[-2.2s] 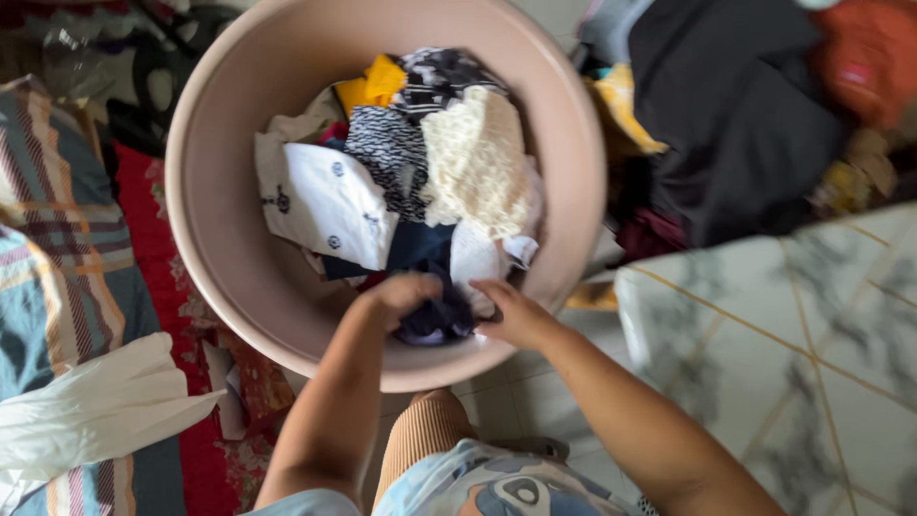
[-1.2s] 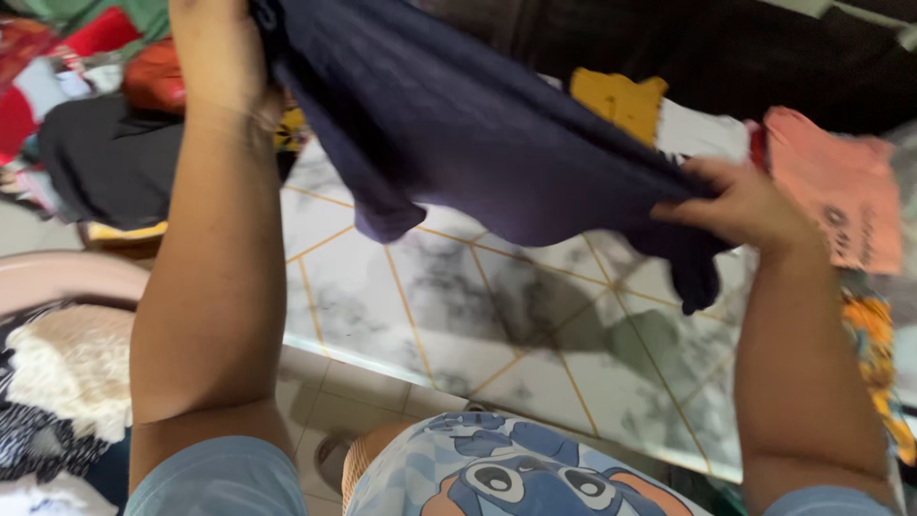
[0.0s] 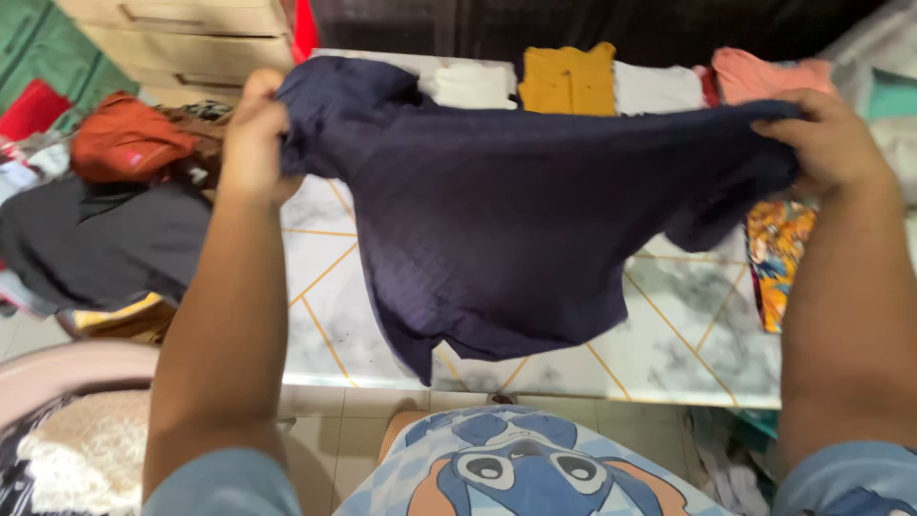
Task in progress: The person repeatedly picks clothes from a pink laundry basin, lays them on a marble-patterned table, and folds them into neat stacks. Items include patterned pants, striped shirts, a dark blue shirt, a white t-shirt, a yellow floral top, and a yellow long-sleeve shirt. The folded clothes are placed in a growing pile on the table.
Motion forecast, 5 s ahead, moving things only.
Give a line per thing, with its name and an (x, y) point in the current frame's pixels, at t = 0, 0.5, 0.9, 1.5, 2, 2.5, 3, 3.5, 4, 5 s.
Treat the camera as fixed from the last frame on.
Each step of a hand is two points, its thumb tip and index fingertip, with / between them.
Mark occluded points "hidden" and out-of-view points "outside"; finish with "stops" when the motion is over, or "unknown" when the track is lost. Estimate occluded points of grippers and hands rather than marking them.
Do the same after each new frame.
dark blue shirt: (502, 215) (515, 154) (485, 244) (472, 254) (465, 305) (494, 250) (493, 246) (502, 263) (507, 237) (502, 270)
left hand: (289, 115)/(285, 89) (267, 33)/(289, 31) (376, 269)/(373, 284) (376, 343)/(372, 334) (166, 278)/(184, 282) (339, 159)/(326, 147) (336, 365)/(381, 325) (368, 359)/(366, 359) (381, 264)/(383, 273) (313, 245)/(312, 237)
right hand: (773, 125)/(774, 109) (755, 269)/(749, 233) (435, 362)/(420, 333) (591, 296)/(607, 269) (805, 312)/(773, 271) (693, 181)/(688, 178) (612, 365)/(614, 332) (653, 376)/(650, 373) (638, 279)/(639, 278) (701, 292)/(708, 278)

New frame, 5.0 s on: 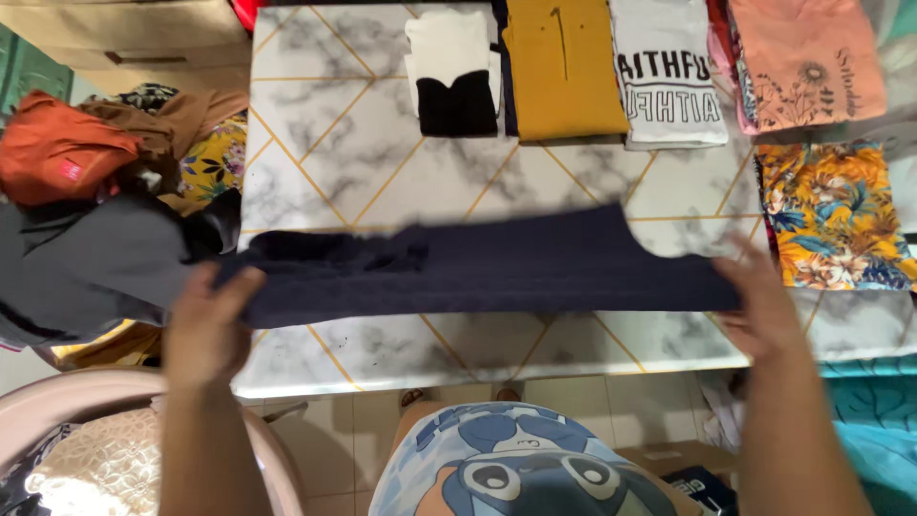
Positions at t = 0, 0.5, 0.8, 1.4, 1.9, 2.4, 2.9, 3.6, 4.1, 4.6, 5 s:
dark blue shirt: (487, 269) (491, 245) (483, 148) (480, 241) (499, 230) (478, 223) (495, 235) (476, 226) (484, 277) (420, 297) (381, 290)
left hand: (252, 276)/(252, 262) (217, 110)/(225, 109) (211, 141)/(223, 129) (326, 323)/(294, 302) (375, 219)/(372, 192) (364, 329)/(379, 322) (354, 173)/(327, 178) (320, 211)/(322, 189) (355, 306)/(339, 287) (299, 297)/(295, 286) (357, 285)/(345, 260)
right hand: (722, 265)/(729, 245) (771, 136)/(775, 128) (790, 139)/(779, 143) (645, 267)/(650, 259) (433, 242)/(439, 214) (469, 321)/(463, 315) (611, 175)/(610, 171) (646, 224)/(649, 216) (623, 267)/(654, 262) (500, 236)/(515, 217) (414, 266)/(424, 230)

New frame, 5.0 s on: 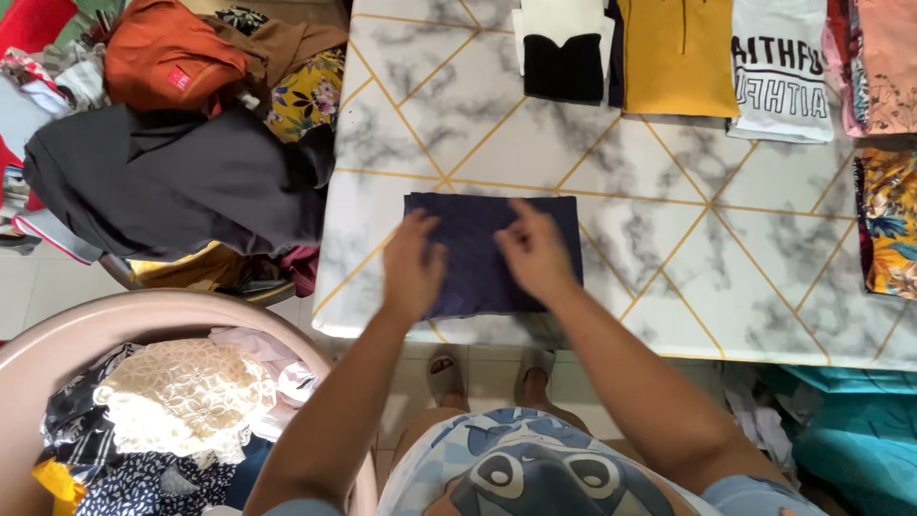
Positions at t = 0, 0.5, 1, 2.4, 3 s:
dark blue shirt: (487, 254) (492, 251) (665, 145) (701, 16) (716, 31)
left hand: (441, 248)/(433, 221) (481, 280)/(450, 248) (558, 120)/(621, 108) (634, 25)/(614, 8) (612, 132)/(600, 103)
right hand: (501, 235)/(516, 200) (554, 236)/(535, 239) (662, 261)/(617, 235) (678, 117)/(670, 91) (658, 132)/(654, 110)

